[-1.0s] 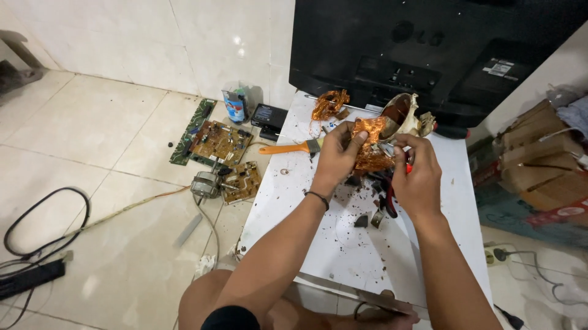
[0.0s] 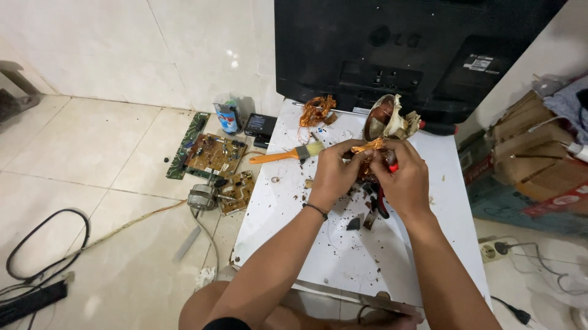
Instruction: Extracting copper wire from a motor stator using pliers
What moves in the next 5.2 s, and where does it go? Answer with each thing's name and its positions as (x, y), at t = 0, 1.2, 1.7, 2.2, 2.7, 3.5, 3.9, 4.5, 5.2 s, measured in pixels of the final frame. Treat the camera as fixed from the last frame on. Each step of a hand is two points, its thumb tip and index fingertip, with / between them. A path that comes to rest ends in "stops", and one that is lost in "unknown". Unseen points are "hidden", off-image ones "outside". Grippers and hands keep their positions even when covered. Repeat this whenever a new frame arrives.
flattened copper wire coil: (367, 146) (368, 144) (368, 151) (364, 152) (361, 140) (363, 151) (346, 138) (343, 131) (368, 144)
red-handled pliers: (392, 166) (401, 164) (401, 166) (403, 169) (405, 166) (406, 162) (425, 158) (408, 163) (395, 164)
left hand: (367, 151)/(366, 143) (366, 149)/(365, 140) (363, 155)/(368, 147) (363, 153)/(368, 155) (364, 148)/(367, 151) (361, 158)/(373, 148) (351, 144)/(354, 142) (344, 138)/(348, 134) (369, 151)/(364, 145)
right hand: (376, 152)/(383, 148) (378, 150)/(384, 150) (377, 167)/(380, 160) (378, 165)/(375, 162) (377, 155)/(378, 149) (384, 159)/(382, 154) (410, 150)/(409, 143) (395, 152)/(390, 147) (376, 148)/(384, 147)

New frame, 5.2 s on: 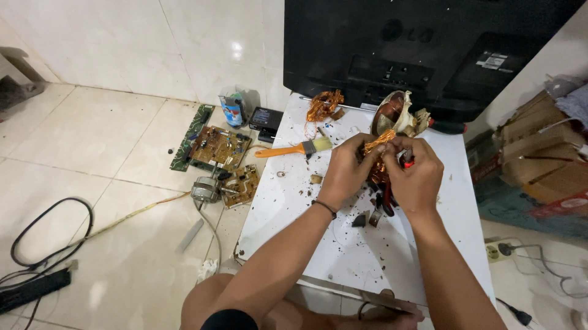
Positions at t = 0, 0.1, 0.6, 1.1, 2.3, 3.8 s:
flattened copper wire coil: (379, 140) (378, 143) (345, 123) (379, 140) (369, 127) (376, 131)
red-handled pliers: (407, 162) (405, 163) (413, 161) (412, 165) (423, 160) (415, 160)
left hand: (381, 147)/(375, 141) (380, 148)/(376, 140) (350, 129)/(331, 123) (381, 149)/(376, 135) (367, 131)/(372, 120) (369, 134)/(361, 114)
right hand: (388, 145)/(396, 144) (390, 148)/(399, 143) (403, 155)/(404, 149) (390, 147)/(391, 140) (408, 144)/(410, 145) (376, 151)/(378, 145)

